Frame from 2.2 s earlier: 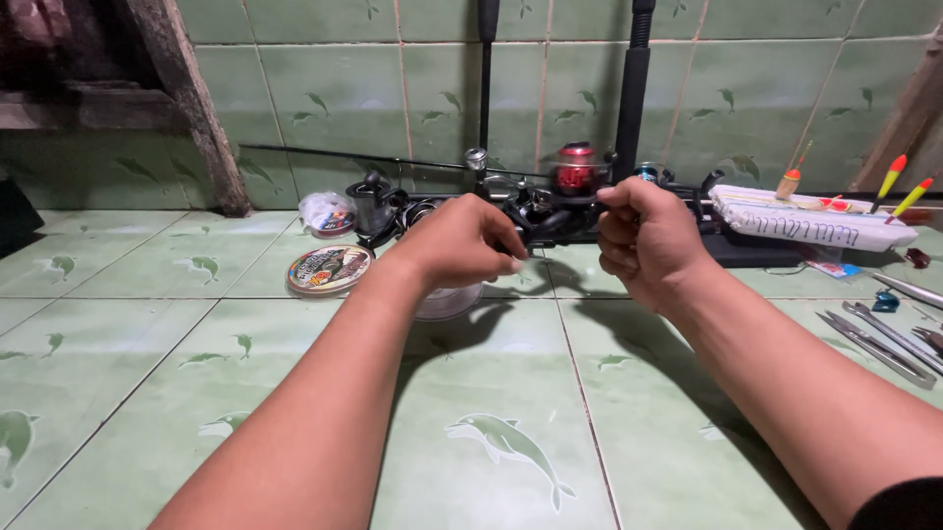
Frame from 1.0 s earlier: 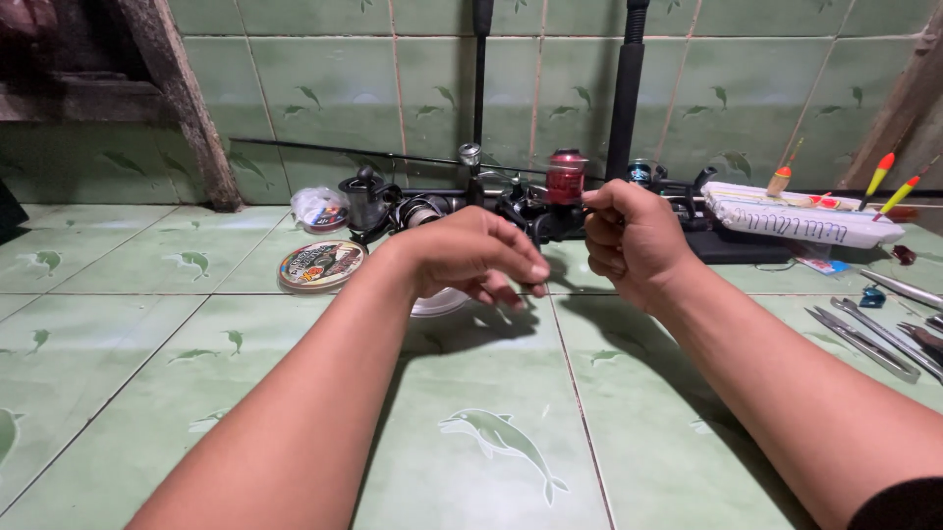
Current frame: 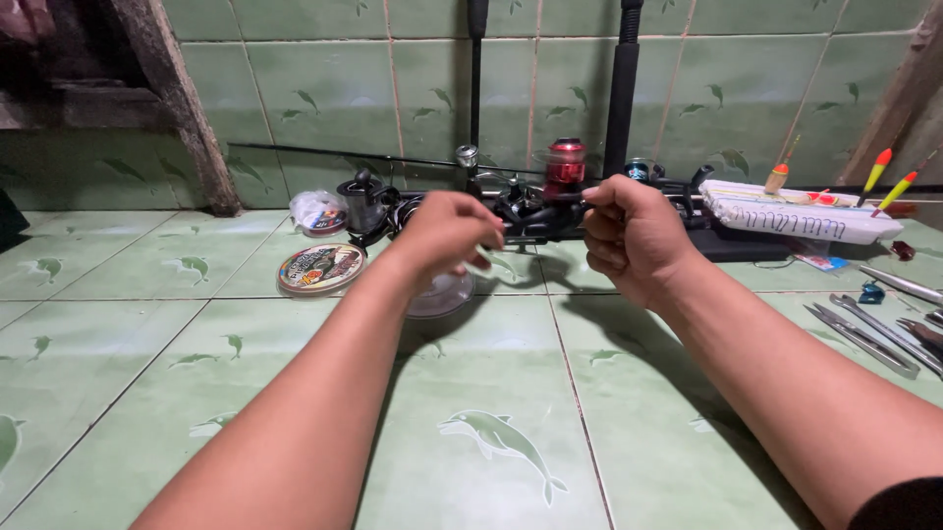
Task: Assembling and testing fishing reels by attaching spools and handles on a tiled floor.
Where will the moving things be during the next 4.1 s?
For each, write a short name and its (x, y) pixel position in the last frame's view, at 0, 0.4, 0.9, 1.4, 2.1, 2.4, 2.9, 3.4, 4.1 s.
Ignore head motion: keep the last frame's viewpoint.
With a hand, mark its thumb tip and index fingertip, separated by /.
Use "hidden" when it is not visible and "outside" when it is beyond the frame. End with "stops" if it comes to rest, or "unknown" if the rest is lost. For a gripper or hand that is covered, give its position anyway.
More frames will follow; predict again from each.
left hand: (500, 244)/(502, 230) (505, 196)/(499, 190) (517, 196)/(514, 187) (527, 196)/(529, 190) (503, 204)/(501, 204) (529, 285)/(531, 279) (506, 252)/(503, 242) (504, 212)/(494, 203) (488, 244)/(503, 240)

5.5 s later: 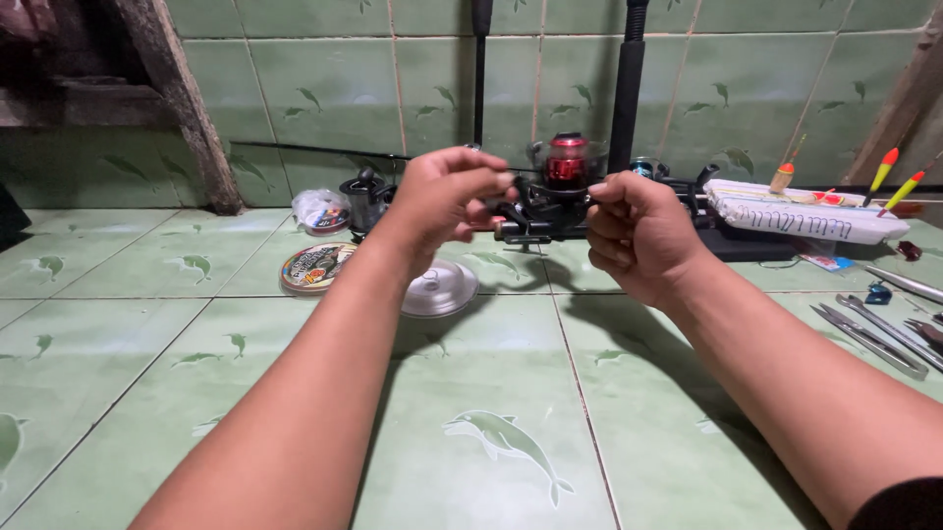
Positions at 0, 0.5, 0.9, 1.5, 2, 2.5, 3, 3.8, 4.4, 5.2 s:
red and black spinning reel: (561, 188) (567, 190) (572, 181) (571, 176) (555, 176) (559, 178) (568, 182) (589, 168) (578, 178) (560, 182)
left hand: (513, 184)/(505, 169) (532, 186)/(531, 176) (509, 200)/(503, 187) (530, 209)/(529, 208) (523, 199)/(527, 201) (524, 201)/(525, 183) (516, 191)/(524, 168) (547, 240)/(543, 245) (552, 208)/(535, 210) (498, 233)/(495, 223)
right hand: (600, 192)/(640, 211) (605, 192)/(648, 214) (608, 194)/(648, 214) (626, 185)/(659, 213) (623, 186)/(651, 211) (622, 186)/(652, 214) (605, 199)/(650, 220) (619, 176)/(659, 205) (591, 199)/(640, 217) (589, 210)/(630, 221)

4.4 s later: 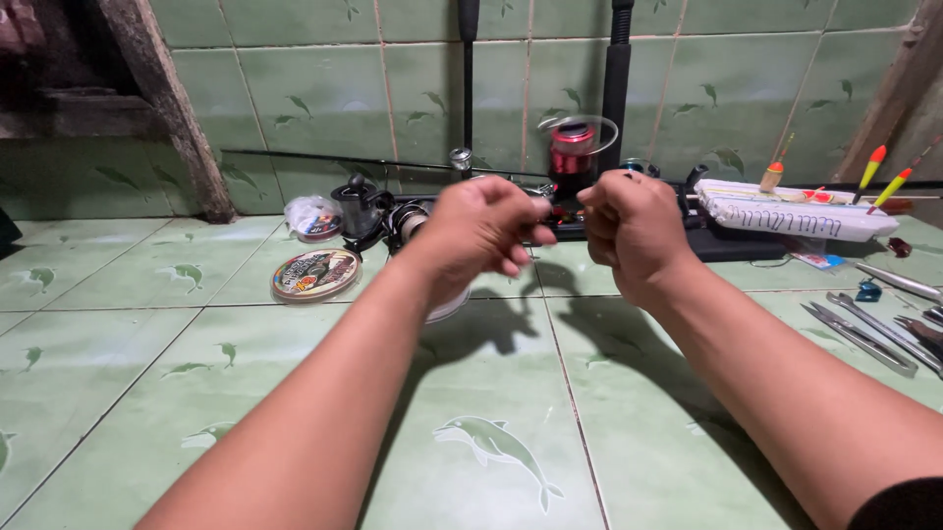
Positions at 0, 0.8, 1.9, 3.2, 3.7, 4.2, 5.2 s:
red and black spinning reel: (572, 174) (555, 179) (550, 191) (552, 184) (566, 178) (558, 169) (549, 181)
left hand: (546, 205)/(529, 207) (493, 230)/(490, 220) (517, 212)/(510, 199) (489, 238)/(486, 220) (499, 235)/(494, 218) (497, 193)/(499, 198) (518, 192)/(525, 210)
right hand: (586, 194)/(634, 212) (584, 205)/(625, 217) (579, 208)/(616, 218) (584, 225)/(618, 232) (604, 206)/(637, 216) (624, 189)/(654, 207) (627, 195)/(651, 214)

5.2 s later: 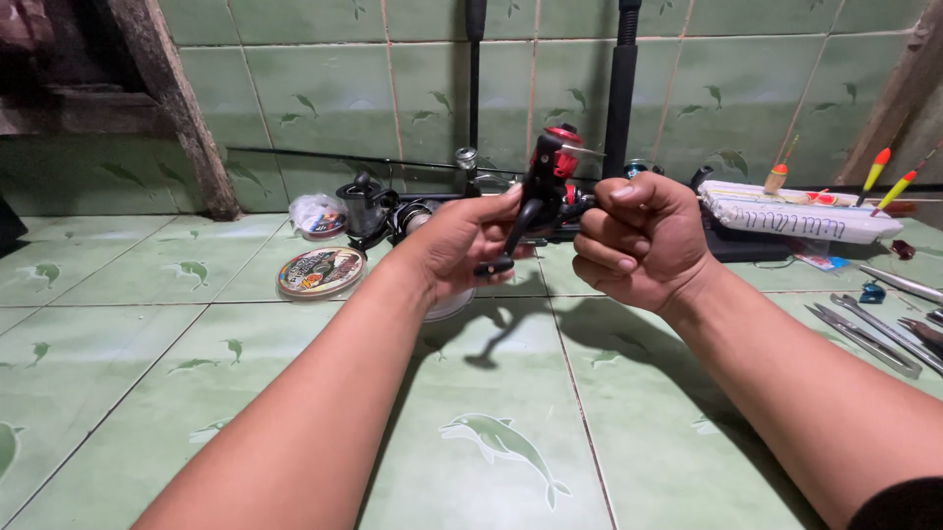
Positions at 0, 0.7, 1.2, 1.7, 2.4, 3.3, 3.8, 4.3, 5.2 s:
red and black spinning reel: (550, 183) (552, 181) (554, 176) (544, 175) (621, 223) (657, 250) stops
teal and black spinning reel: (644, 169) (644, 169) (644, 169) (644, 169) (644, 169) (694, 175) (701, 178) (727, 165) (851, 256)
left hand: (519, 194)/(526, 212) (521, 191)/(533, 225) (517, 183)/(540, 218) (513, 184)/(539, 210) (615, 226)/(596, 229) (654, 164)/(659, 168) (694, 167)/(695, 172) (704, 159)/(696, 166) (850, 244)/(830, 246)
right hand: (628, 197)/(651, 216) (582, 187)/(593, 211) (577, 196)/(601, 222) (573, 205)/(578, 193) (653, 248)/(646, 239) (726, 174)/(727, 168) (717, 160)/(717, 158) (737, 138)/(732, 144) (899, 239)/(891, 239)

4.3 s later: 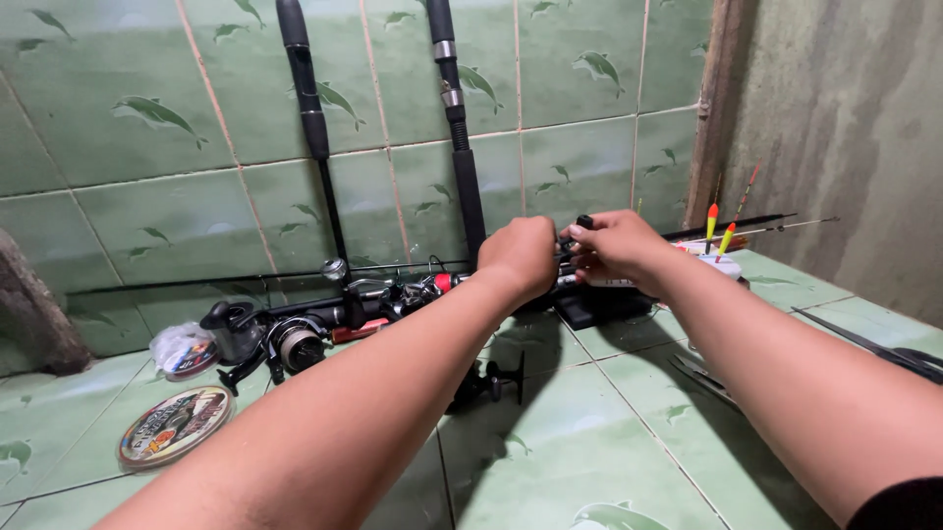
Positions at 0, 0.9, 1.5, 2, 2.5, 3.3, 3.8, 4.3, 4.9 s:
red and black spinning reel: (477, 383) (477, 383) (477, 389) (493, 362) (599, 244) (549, 249) (518, 250) stops
teal and black spinning reel: (566, 253) (671, 320) (640, 357) (640, 357) (640, 357) (640, 357) (640, 357) (624, 355) (468, 293)
left hand: (542, 254)/(541, 258) (657, 320)/(649, 320) (497, 324)/(464, 328) (478, 335)/(485, 343) (564, 226)/(570, 231) (598, 259)/(574, 258) (606, 307)/(608, 297) (585, 325)/(588, 331) (448, 247)/(447, 235)
right hand: (571, 227)/(571, 231) (698, 305)/(694, 303) (554, 316)/(546, 303) (526, 331)/(520, 329) (615, 222)/(609, 209) (565, 240)/(569, 238) (624, 210)/(632, 218) (643, 321)/(630, 322) (471, 282)/(459, 266)

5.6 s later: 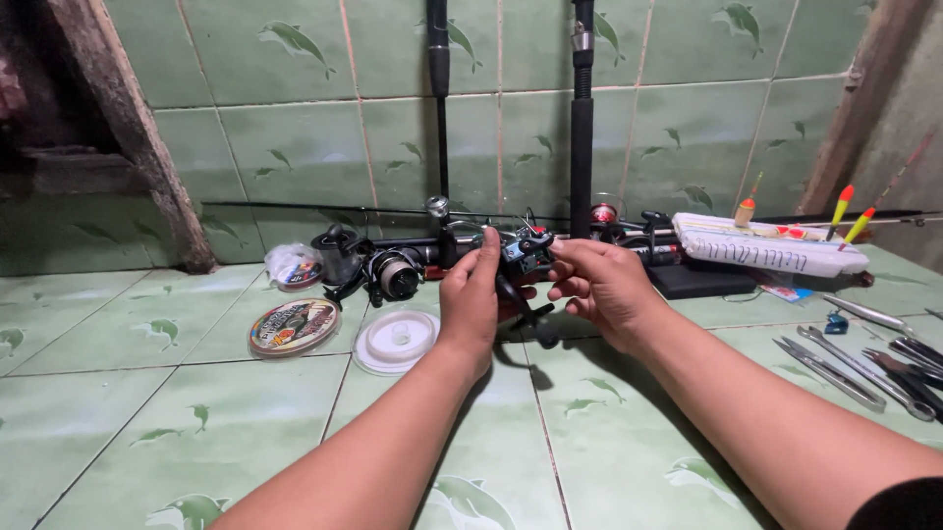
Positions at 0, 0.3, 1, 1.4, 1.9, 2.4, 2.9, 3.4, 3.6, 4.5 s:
left hand: (489, 231)/(510, 255) (482, 228)/(517, 259) (451, 236)/(490, 263) (452, 234)/(505, 269) (477, 256)/(488, 253) (474, 260)/(489, 265) (518, 257)/(492, 247) (506, 249)/(490, 261) (498, 240)/(484, 258) (510, 243)/(489, 253)
right hand: (555, 243)/(552, 246) (550, 249)/(549, 245) (555, 264)/(542, 253) (545, 257)/(538, 253) (548, 264)/(544, 257) (553, 275)/(544, 263) (547, 259)/(551, 260) (547, 269)/(542, 256) stops

